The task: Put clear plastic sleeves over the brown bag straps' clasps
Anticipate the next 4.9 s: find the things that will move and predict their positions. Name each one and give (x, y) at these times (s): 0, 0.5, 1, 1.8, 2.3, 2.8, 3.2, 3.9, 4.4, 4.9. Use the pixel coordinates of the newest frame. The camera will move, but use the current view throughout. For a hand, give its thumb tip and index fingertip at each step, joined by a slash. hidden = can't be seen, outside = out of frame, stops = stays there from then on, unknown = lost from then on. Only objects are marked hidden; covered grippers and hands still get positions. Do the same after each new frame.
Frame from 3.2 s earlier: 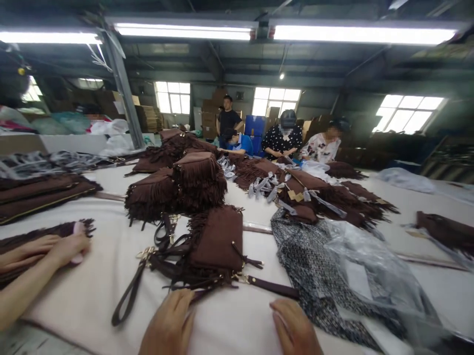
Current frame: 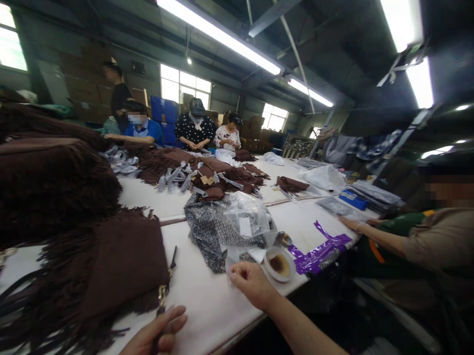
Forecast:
brown fringed bag with wrist strap: hidden (125, 264) (119, 267) (109, 274) (108, 274) (106, 280) (111, 273) (110, 274) (105, 273) (114, 270)
long clear plastic sleeve: (233, 262) (185, 343) (191, 351) outside outside outside outside outside outside outside

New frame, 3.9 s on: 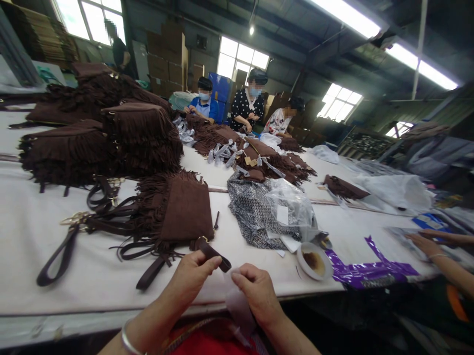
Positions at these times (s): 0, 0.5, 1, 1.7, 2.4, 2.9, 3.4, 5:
long clear plastic sleeve: (238, 308) (235, 308) (236, 312) (228, 289) (218, 277) (206, 255) (206, 255) (197, 277)
left hand: (221, 258)/(220, 264) (227, 269)/(228, 267) (212, 243)/(212, 242) (204, 237)/(205, 244) (204, 242)/(209, 246) (201, 233)/(203, 238) (212, 259)/(210, 273) (204, 281)/(196, 294)
right hand: (233, 275)/(236, 285) (227, 278)/(227, 283) (227, 285)/(230, 298) (216, 246)/(220, 258) (211, 237)/(210, 244) (199, 257)/(199, 265) unknown

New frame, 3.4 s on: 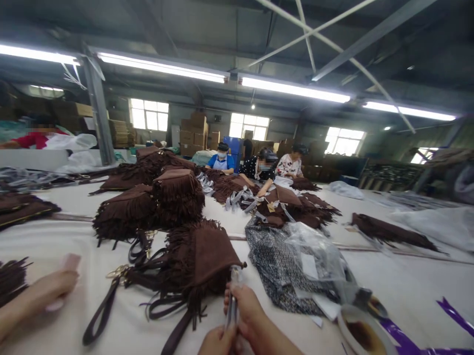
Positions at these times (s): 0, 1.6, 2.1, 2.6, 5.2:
brown fringed bag with wrist strap: (210, 255) (210, 264) (204, 269) (206, 273) hidden
long clear plastic sleeve: (232, 312) (223, 340) outside (209, 344) hidden
left hand: (238, 316)/(237, 337) (232, 345)/outside (214, 340)/outside (214, 335)/outside unknown

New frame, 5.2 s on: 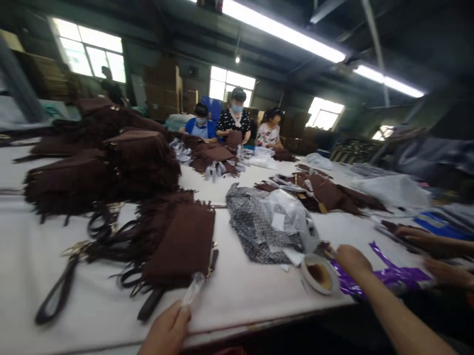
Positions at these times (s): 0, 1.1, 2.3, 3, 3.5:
long clear plastic sleeve: hidden (167, 338) outside (170, 323) (166, 348)
right hand: (335, 253)/(336, 259) (177, 316)/(175, 327) (190, 324)/(190, 316) (176, 320)/(169, 328) (174, 303)/(168, 310)

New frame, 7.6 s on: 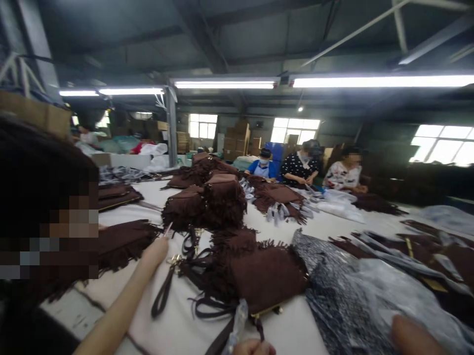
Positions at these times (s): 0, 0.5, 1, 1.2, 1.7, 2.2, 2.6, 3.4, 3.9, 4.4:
short clear plastic sleeve: hidden (402, 309) (352, 322) outside outside outside outside outside outside outside

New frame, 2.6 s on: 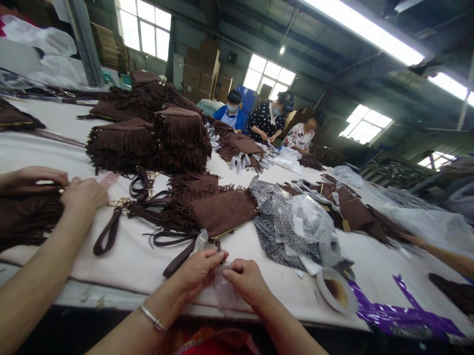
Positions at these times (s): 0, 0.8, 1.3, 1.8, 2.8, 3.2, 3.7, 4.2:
brown fringed bag with wrist strap: (222, 212) (222, 213) (221, 212) (221, 212) (222, 213) (216, 223) stops
short clear plastic sleeve: (224, 286) (223, 265) (218, 271) (218, 265) (221, 261) (207, 268) (202, 275) (199, 273)
left hand: (226, 254)/(228, 258) (214, 244)/(213, 249) (220, 255)/(214, 261) (218, 251)/(214, 254) (220, 239)/(220, 246) (206, 261)/(205, 274) (204, 274)/(208, 281) (199, 277)/(203, 282)
right hand: (225, 272)/(227, 280) (223, 247)/(229, 259) (220, 254)/(224, 264) (221, 248)/(220, 254) (220, 267)/(220, 273) (219, 272)/(210, 265) (209, 270)/(206, 274) (207, 272)/(199, 276)

